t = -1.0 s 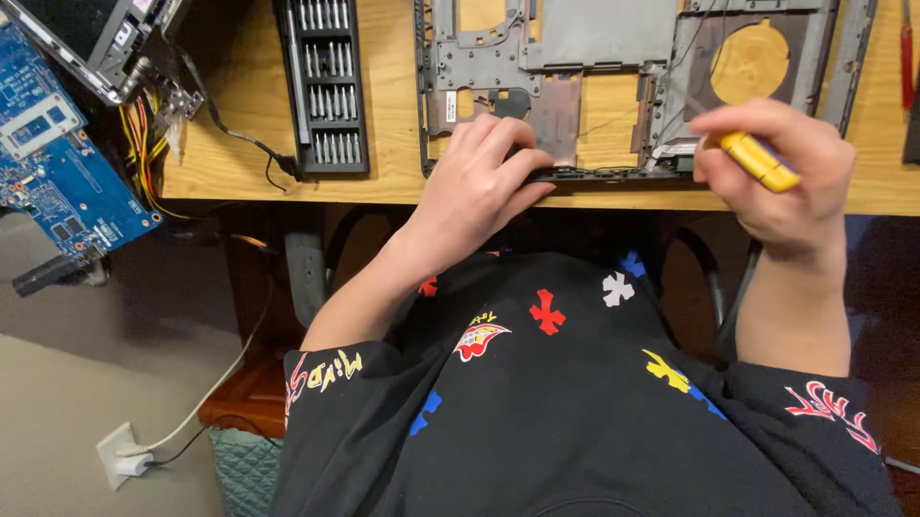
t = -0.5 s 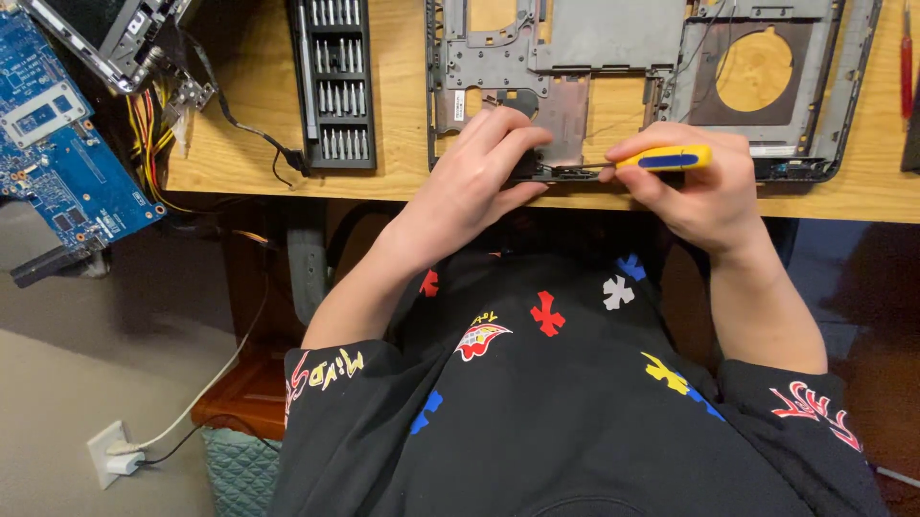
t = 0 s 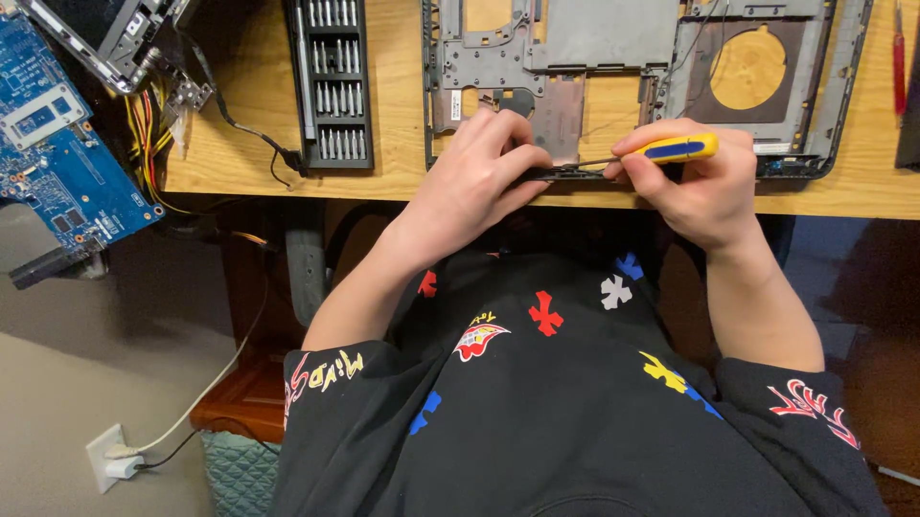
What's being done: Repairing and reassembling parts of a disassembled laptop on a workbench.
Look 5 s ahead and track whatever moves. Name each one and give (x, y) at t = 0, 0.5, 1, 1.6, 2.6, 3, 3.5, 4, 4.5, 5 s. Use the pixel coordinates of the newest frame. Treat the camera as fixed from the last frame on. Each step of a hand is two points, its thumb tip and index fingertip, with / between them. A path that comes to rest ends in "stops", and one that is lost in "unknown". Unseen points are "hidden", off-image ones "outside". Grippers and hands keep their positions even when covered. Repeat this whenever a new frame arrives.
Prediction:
yellow and blue screwdriver: (655, 151) (663, 153) (666, 156) (636, 171) (647, 176) (659, 149) (667, 172) (681, 174) (680, 179) (667, 189)
left hand: (543, 187)/(542, 165) (542, 186)/(550, 163) (538, 188)/(560, 161) (538, 191)/(559, 165) (537, 190)/(561, 162) (542, 188)/(552, 162) (553, 187)/(566, 162) (573, 195)/(578, 173) stops
right hand: (626, 152)/(624, 148) (632, 153)/(633, 149) (634, 151)/(641, 155) (602, 170)/(617, 163) (611, 168)/(625, 163) (615, 147)/(626, 143) (630, 164)/(646, 163) (640, 163)/(654, 164) (640, 166)/(653, 170) (639, 184)/(645, 179)

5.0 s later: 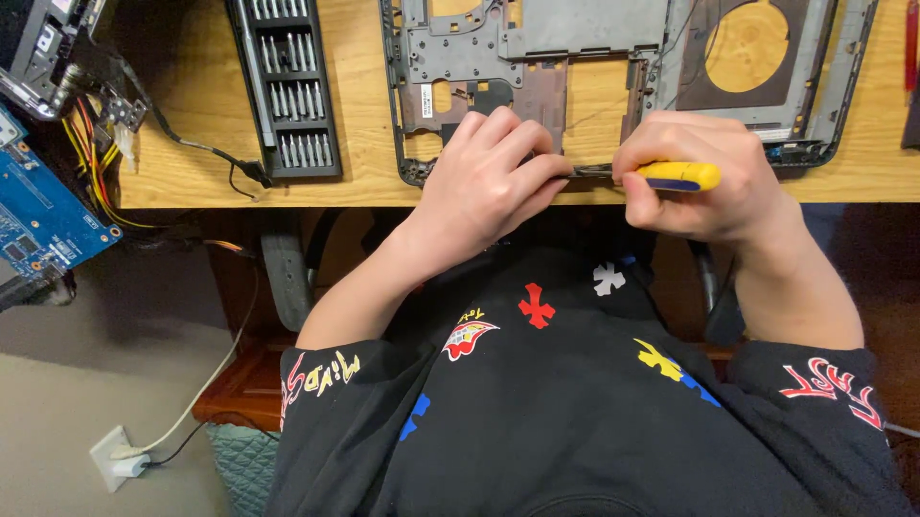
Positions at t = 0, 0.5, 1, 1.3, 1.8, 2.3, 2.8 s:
yellow and blue screwdriver: (654, 174) (648, 189) (635, 213) (705, 180) (686, 165) (688, 159) (697, 159)
left hand: (559, 186)/(561, 166) (557, 186)/(560, 166) (559, 185)/(562, 165) (569, 186)/(570, 162) (569, 183)/(583, 160) (577, 191)/(579, 164) (576, 194)/(580, 166)
right hand: (624, 169)/(629, 164) (621, 180)/(627, 176) (615, 215)/(615, 194) (665, 177)/(671, 171) (659, 166)/(657, 160) (658, 159)/(658, 154) (669, 159)/(667, 157)

